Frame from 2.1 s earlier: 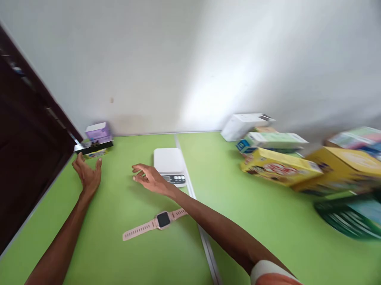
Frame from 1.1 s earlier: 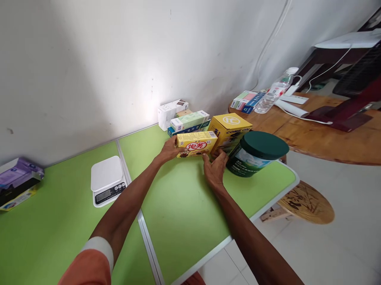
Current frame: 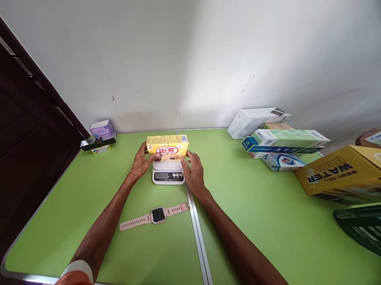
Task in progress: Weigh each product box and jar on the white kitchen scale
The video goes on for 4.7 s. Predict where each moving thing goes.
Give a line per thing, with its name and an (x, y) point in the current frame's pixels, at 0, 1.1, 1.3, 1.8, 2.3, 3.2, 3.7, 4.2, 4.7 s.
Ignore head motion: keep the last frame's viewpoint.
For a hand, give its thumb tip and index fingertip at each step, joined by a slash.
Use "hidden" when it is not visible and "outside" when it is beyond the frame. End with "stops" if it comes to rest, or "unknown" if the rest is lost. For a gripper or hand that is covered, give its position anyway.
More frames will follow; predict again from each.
flat yellow snack box: (167, 147) (167, 148) (167, 148) (167, 148) (167, 148) (156, 148) (103, 162) (97, 155) (96, 149)
left hand: (160, 154)/(152, 142) (146, 156)/(154, 150) (148, 157)/(155, 152) (150, 158)/(155, 152) (153, 158)/(153, 150) (151, 157)/(146, 149) (103, 170)/(98, 164) (95, 164)/(91, 161) (95, 160)/(87, 159)
right hand: (182, 160)/(182, 151) (193, 156)/(187, 157) (193, 157)/(187, 158) (193, 157)/(187, 159) (193, 157)/(187, 158) (173, 155)/(171, 149) (116, 163)/(117, 158) (106, 161)/(111, 154) (106, 164)/(111, 153)

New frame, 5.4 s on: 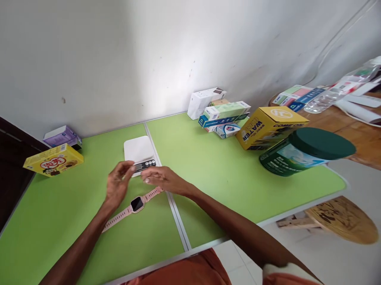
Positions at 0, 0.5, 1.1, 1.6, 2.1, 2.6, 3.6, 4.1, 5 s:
long pale green and white box: (227, 111) (227, 111) (224, 109) (150, 136) (142, 149) (142, 149) (140, 149) (141, 149) (89, 178)
left hand: (134, 167)/(133, 166) (216, 124)/(204, 112) (216, 119)/(206, 112) (140, 148)/(132, 139) (131, 159)/(127, 149) (115, 149)/(120, 147) (120, 151)/(123, 149) (126, 154)/(121, 147) (74, 194)/(65, 185)
right hand: (143, 180)/(139, 179) (236, 122)/(242, 117) (240, 116)/(246, 108) (167, 140)/(166, 133) (155, 151)/(155, 147) (159, 148)/(157, 150) (159, 148)/(157, 143) (157, 150)/(157, 140) (100, 177)/(103, 163)

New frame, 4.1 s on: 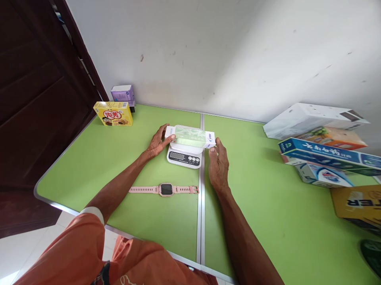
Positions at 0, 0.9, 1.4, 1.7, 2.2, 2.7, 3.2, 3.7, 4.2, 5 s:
long pale green and white box: (190, 137) (131, 140) (106, 142) (109, 140) (110, 132) (107, 129) (105, 124) stops
dark green lidded jar: (372, 256) (372, 256) (372, 256) (372, 256) (372, 256) (372, 256) (372, 256) (372, 256) (332, 218) (283, 171)
left hand: (176, 135)/(170, 125) (119, 147)/(113, 136) (96, 148)/(91, 139) (97, 146)/(91, 135) (98, 137)/(92, 127) (99, 136)/(87, 128) (151, 148)/(147, 141) (286, 212)/(289, 200) outside (269, 198)/(258, 157)
right hand: (213, 148)/(214, 137) (149, 146)/(151, 133) (119, 144)/(124, 137) (118, 143)/(122, 139) (119, 142)/(123, 132) (120, 145)/(122, 133) (154, 160)/(151, 154) outside unknown

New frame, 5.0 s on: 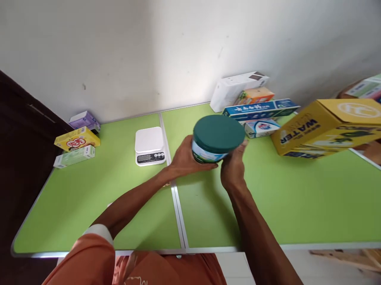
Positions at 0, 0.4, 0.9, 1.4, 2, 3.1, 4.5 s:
dark green lidded jar: (215, 140) (146, 128) (147, 128) (147, 128) (146, 129) (146, 129) (149, 128)
left hand: (217, 166)/(201, 136) (153, 148)/(139, 126) (154, 145)/(142, 128) (149, 146)/(137, 130) (128, 144)/(129, 136) (131, 144)/(131, 136) (156, 143)/(143, 130)
right hand: (248, 139)/(218, 131) (156, 121)/(145, 125) (154, 121)/(147, 127) (162, 130)/(158, 128) (167, 132)/(161, 134) (166, 131)/(161, 139) (156, 139)/(156, 130)

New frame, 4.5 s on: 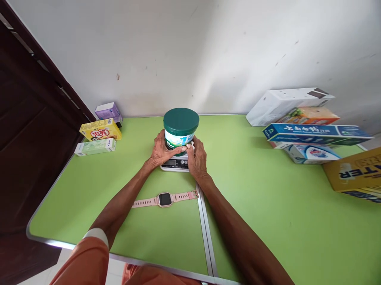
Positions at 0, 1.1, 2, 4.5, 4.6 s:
dark green lidded jar: (180, 131) (108, 164) (85, 158) (85, 150) (85, 150)
tall yellow box with lettering: (357, 174) hidden hidden (354, 186) (340, 188)
left hand: (185, 148)/(172, 131) (120, 177)/(104, 166) (99, 168)/(83, 159) (345, 215)/(322, 154) (309, 213)/(291, 161)
right hand: (189, 145)/(187, 134) (116, 172)/(119, 166) (96, 173)/(98, 159) outside/(331, 187) unknown

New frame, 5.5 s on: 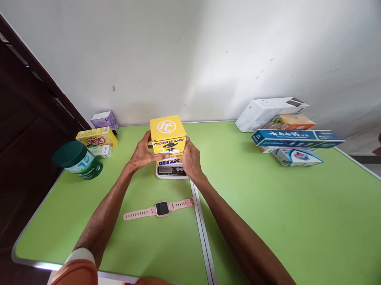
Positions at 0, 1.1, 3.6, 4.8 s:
tall yellow box with lettering: (168, 140) (165, 140) (168, 142) (129, 153)
left hand: (170, 158)/(161, 132) (161, 162)/(144, 140) (163, 162)/(151, 143) (137, 168)/(121, 148)
right hand: (187, 137)/(174, 145) (193, 147)/(183, 143) (192, 147)/(183, 144) (135, 159)/(135, 152)

